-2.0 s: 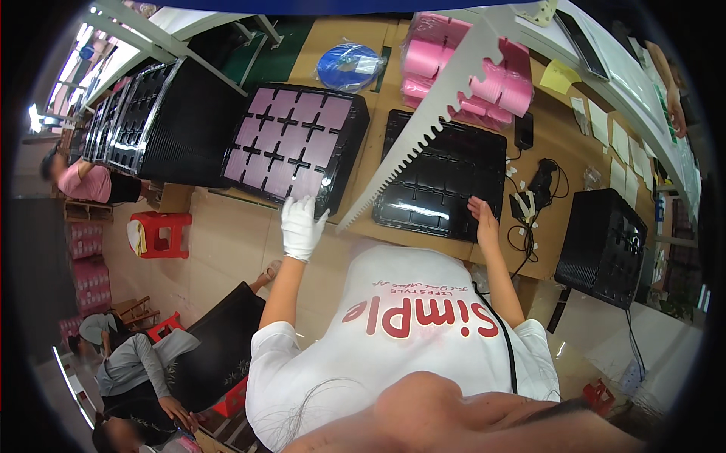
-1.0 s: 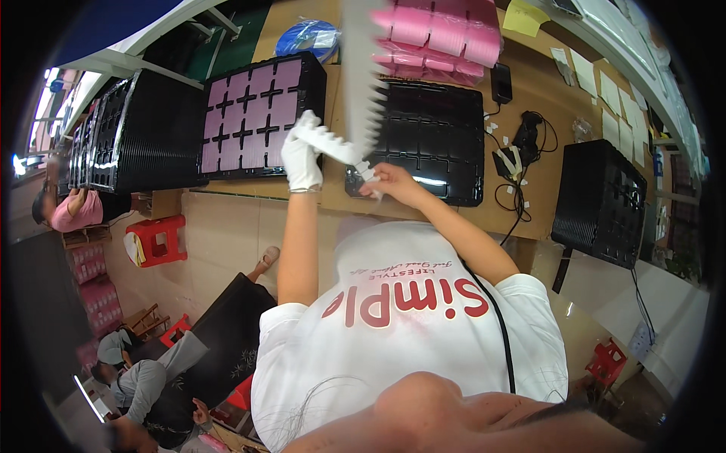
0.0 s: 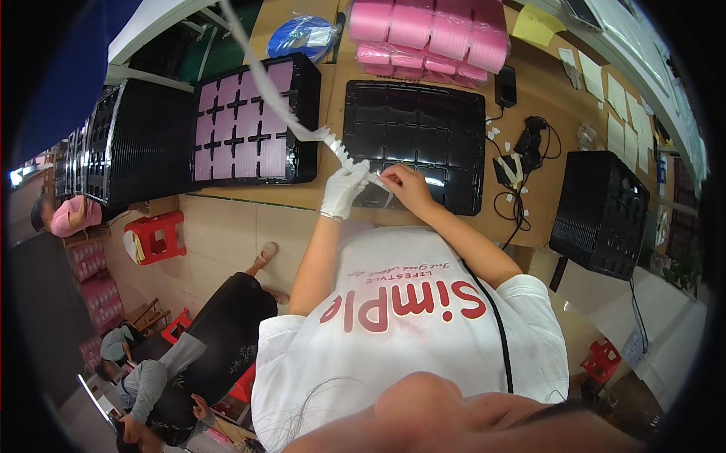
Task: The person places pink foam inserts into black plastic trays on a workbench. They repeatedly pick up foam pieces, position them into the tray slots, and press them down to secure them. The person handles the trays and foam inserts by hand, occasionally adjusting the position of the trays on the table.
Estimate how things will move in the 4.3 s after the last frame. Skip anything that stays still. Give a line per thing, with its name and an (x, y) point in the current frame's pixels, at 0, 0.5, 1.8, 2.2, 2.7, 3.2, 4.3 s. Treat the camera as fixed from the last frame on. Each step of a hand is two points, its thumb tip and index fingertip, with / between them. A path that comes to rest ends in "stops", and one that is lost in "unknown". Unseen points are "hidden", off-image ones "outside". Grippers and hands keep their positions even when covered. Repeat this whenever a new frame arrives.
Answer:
long white serrated strip of adhesive tabs: (290, 122) (267, 110) (255, 136) (252, 147) (251, 142) (309, 140) (313, 145)
left hand: (360, 162)/(364, 163) (346, 160)/(346, 165) (373, 162)/(372, 170) (364, 167)/(364, 172) (366, 171)/(365, 175) (360, 181)/(362, 186) (351, 191)/(350, 200)
right hand: (383, 181)/(385, 177) (366, 97)/(371, 95) (454, 119)/(459, 119) (462, 105)/(467, 106) (450, 134)/(452, 132) (374, 191)/(377, 188) (383, 186)/(380, 187)

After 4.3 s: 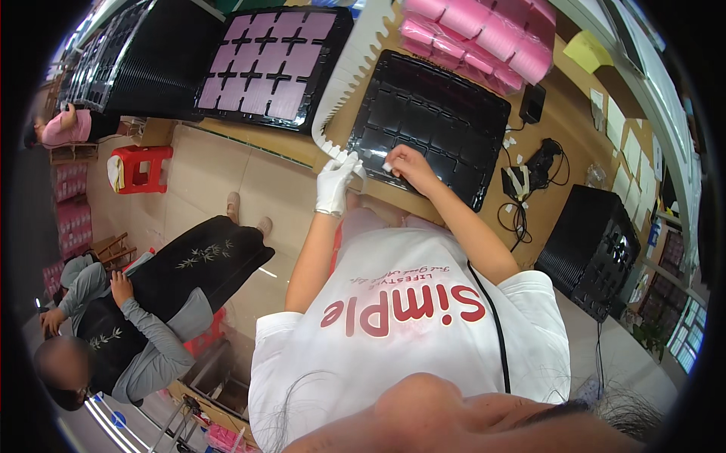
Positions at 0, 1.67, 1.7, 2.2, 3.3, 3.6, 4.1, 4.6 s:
long white serrated strip of adhesive tabs: (338, 91) (387, 91) (388, 88) (316, 86) (415, 7) stops
pink slotted foam sheet: hidden hidden hidden hidden (459, 20) (455, 53) (449, 72) (421, 127)
left hand: (355, 156)/(351, 166) (399, 171)/(395, 172) (398, 173)/(394, 172) (359, 193)/(353, 195) (481, 39)/(490, 24) (477, 51)/(487, 34) (387, 70)/(381, 80) (361, 147)/(342, 154)
right hand: (389, 160)/(386, 160) (503, 246)/(507, 246) (507, 255)/(511, 257) (517, 167)/(520, 164) (499, 46)/(504, 42) (506, 86)/(548, 84) (494, 132)/(493, 132) (460, 186)/(464, 190)

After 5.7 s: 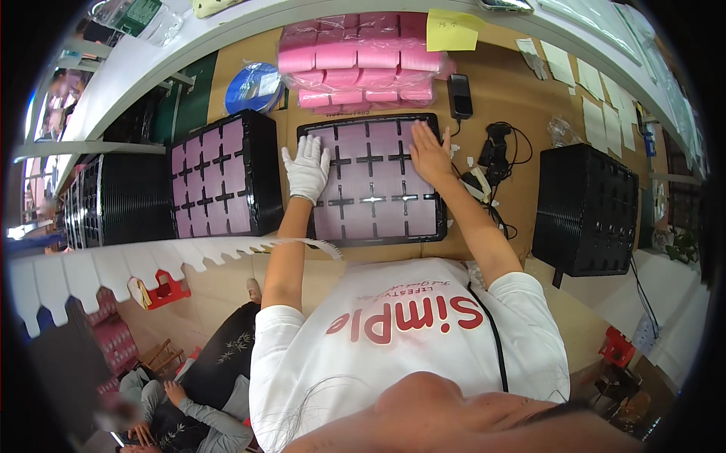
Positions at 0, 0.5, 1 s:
left hand: (326, 156)/(316, 140) (331, 243)/(332, 225) (312, 230)/(302, 226)
right hand: (413, 146)/(415, 126) (425, 238)/(417, 219) (439, 217)/(444, 202)

